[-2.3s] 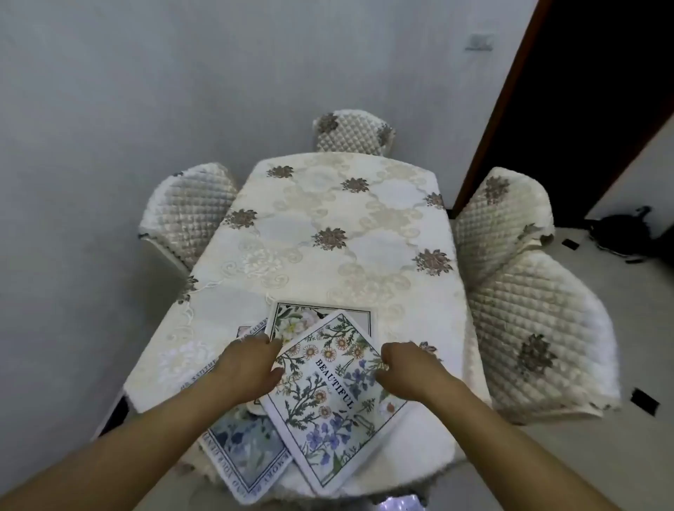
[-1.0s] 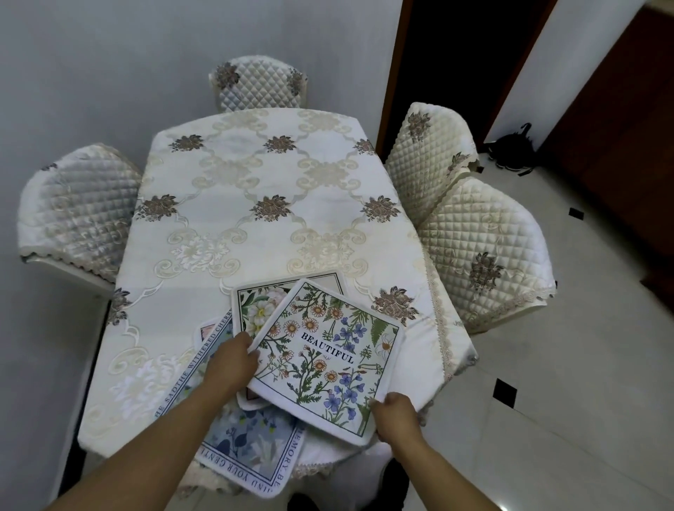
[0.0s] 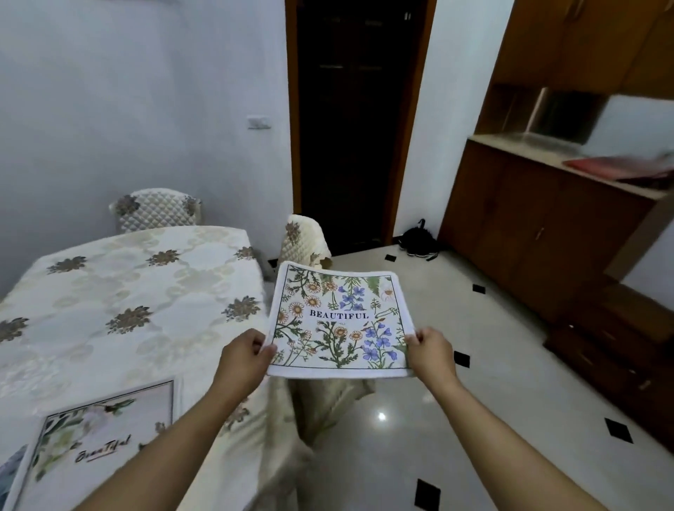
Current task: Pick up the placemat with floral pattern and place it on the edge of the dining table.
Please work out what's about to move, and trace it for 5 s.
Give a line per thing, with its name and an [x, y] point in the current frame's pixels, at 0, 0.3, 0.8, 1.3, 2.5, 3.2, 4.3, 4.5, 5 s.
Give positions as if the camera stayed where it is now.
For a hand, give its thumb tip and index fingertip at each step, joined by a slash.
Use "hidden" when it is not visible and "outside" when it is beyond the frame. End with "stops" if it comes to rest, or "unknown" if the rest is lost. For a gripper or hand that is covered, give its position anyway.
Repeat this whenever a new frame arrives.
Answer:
wildflower print placemat with BEAUTIFUL in capitals: [338, 318] [379, 289] [399, 227] [401, 194] [307, 152] [231, 155] [139, 196] [132, 206] [133, 227]
left hand: [274, 345]/[267, 352] [324, 315]/[318, 320] [360, 244]/[353, 247] [375, 211]/[374, 213] [295, 164]/[297, 167] [232, 166]/[235, 170] [174, 187]/[181, 187] [169, 193]/[175, 192] [165, 202]/[170, 199]
right hand: [411, 335]/[411, 347] [441, 304]/[441, 314] [446, 241]/[447, 249] [432, 202]/[432, 209] [324, 154]/[328, 157] [244, 152]/[248, 154] [122, 181]/[127, 184] [111, 191]/[115, 194] [97, 216]/[100, 215]

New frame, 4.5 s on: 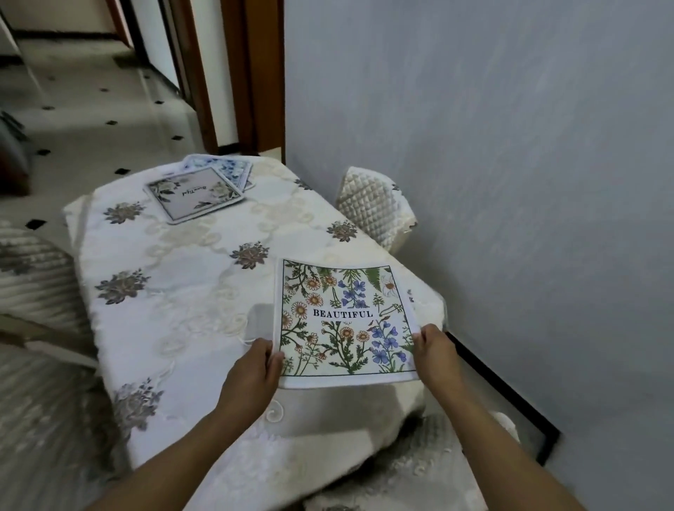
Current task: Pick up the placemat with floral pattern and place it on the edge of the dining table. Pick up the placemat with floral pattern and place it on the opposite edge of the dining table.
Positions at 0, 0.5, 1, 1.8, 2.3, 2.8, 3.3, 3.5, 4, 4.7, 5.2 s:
wildflower print placemat with BEAUTIFUL in capitals: [343, 319] [333, 325] [330, 360] [329, 369] [329, 369] [320, 360] stops
left hand: [282, 353]/[273, 366] [312, 377]/[311, 392] [307, 411]/[308, 425] [308, 431]/[308, 443] [335, 439]/[313, 420] [316, 421]/[301, 419] [235, 459]/[216, 453] outside outside unknown
right hand: [415, 330]/[420, 345] [399, 310]/[404, 319] [397, 347]/[394, 345] [392, 350]/[397, 352] [398, 372]/[398, 361] [382, 352]/[383, 349] [329, 372]/[329, 365] [259, 407]/[268, 399] outside outside outside

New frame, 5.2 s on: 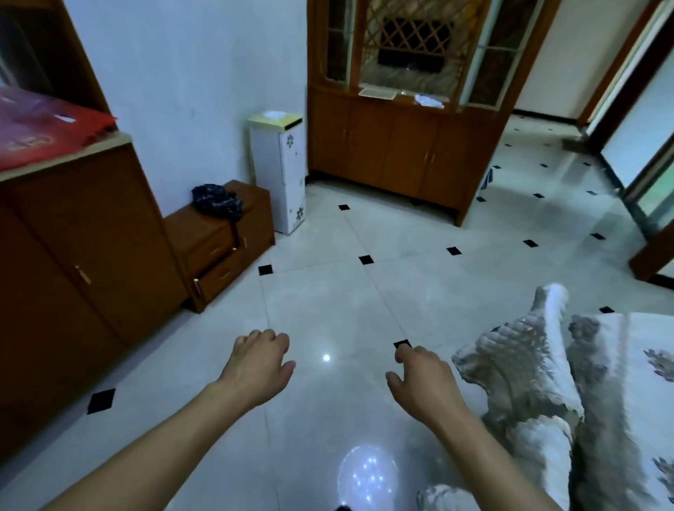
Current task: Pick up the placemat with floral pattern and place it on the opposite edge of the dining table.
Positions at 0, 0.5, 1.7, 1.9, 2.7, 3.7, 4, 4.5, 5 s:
left hand: [295, 357]/[285, 348] [354, 252]/[347, 247] [505, 169]/[502, 166] [535, 172]/[534, 170] outside outside outside outside outside
right hand: [389, 367]/[399, 357] [416, 265]/[422, 262] [549, 189]/[559, 192] [576, 190]/[588, 194] outside outside outside outside outside

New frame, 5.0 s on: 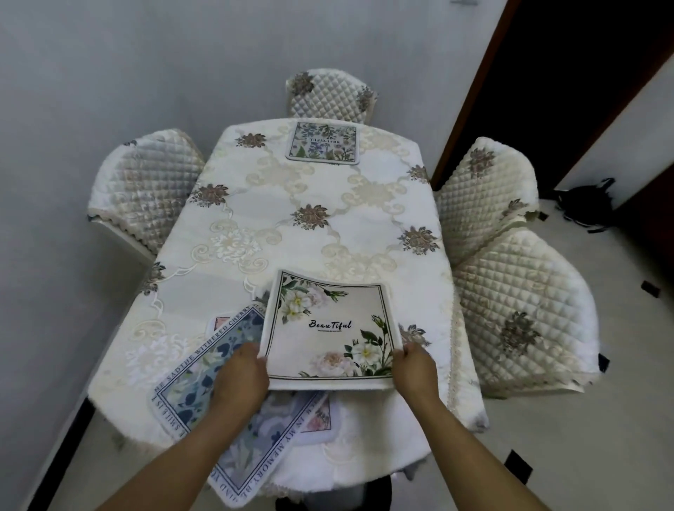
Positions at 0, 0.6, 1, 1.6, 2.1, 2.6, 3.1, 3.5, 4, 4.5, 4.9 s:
white placemat with corner roses and cursive Beautiful: [330, 329] [503, 315] outside outside outside [588, 149] [510, 115] [456, 133] [411, 167] [390, 202] [383, 208]
left hand: [261, 355]/[259, 360] [435, 343]/[428, 354] [661, 369]/[661, 384] outside outside [615, 163]/[620, 169] [538, 123]/[544, 128] [508, 137]/[517, 140] [463, 167]/[468, 169] [429, 210]/[431, 210] [425, 218]/[424, 223]
right hand: [401, 351]/[399, 361] [613, 370]/[611, 385] outside outside outside [649, 139]/[660, 146] [560, 98]/[561, 106] [486, 100]/[493, 102] [436, 126]/[440, 131] [412, 164]/[418, 164] [408, 169]/[411, 171]

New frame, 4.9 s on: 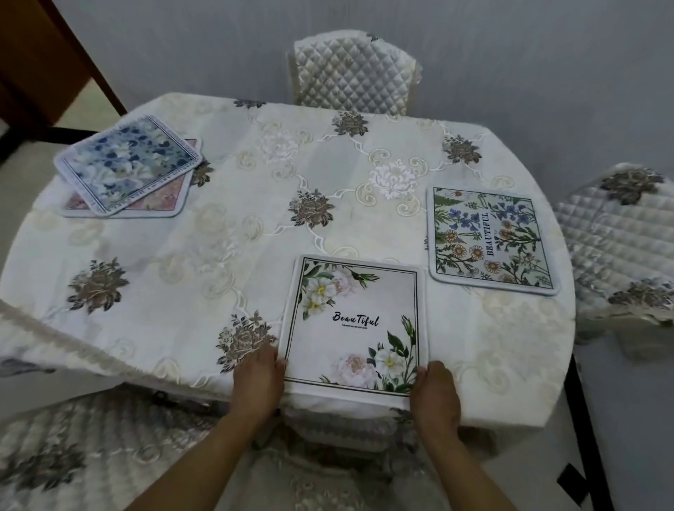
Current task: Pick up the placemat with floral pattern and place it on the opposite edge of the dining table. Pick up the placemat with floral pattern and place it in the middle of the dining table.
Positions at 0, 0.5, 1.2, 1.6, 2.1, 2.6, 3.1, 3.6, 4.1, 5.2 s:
white placemat with corner roses and cursive Beautiful: [355, 326] [355, 324] [344, 307] stops
left hand: [281, 362]/[275, 360] [299, 386]/[291, 380] [258, 395]/[251, 376] outside outside unknown
right hand: [424, 369]/[425, 378] [386, 387]/[400, 366] [393, 416]/[404, 423] outside/[293, 509] outside outside outside outside outside [39, 137]/[23, 133]

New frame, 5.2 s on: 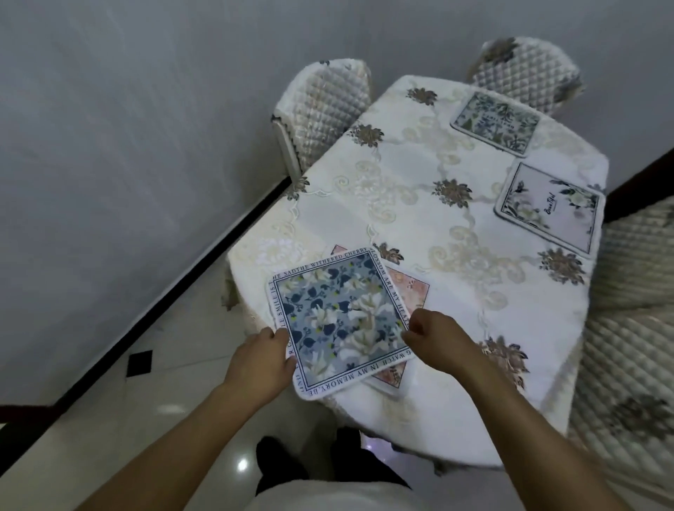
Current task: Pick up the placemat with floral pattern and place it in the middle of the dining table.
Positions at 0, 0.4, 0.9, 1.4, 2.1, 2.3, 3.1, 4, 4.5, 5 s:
blue floral placemat with lettered border: [339, 318] [340, 318] [341, 317] [344, 311] [270, 257] [206, 239] [169, 136] [260, 61] [349, 56] [390, 62]
left hand: [296, 353]/[286, 342] [301, 364]/[287, 352] [299, 373]/[291, 365] [300, 366]/[299, 364] [187, 324]/[185, 334] [96, 309]/[93, 317] [47, 153]/[47, 157] [191, 43]/[187, 42] [299, 26]/[292, 25] [364, 27]/[361, 30]
right hand: [405, 332]/[416, 337] [410, 324]/[417, 325] [411, 332]/[423, 326] [417, 327]/[422, 338] [364, 272]/[378, 291] [295, 256]/[311, 276] [232, 151]/[239, 172] [269, 82]/[254, 95] [348, 87]/[331, 95] [365, 79]/[348, 82]

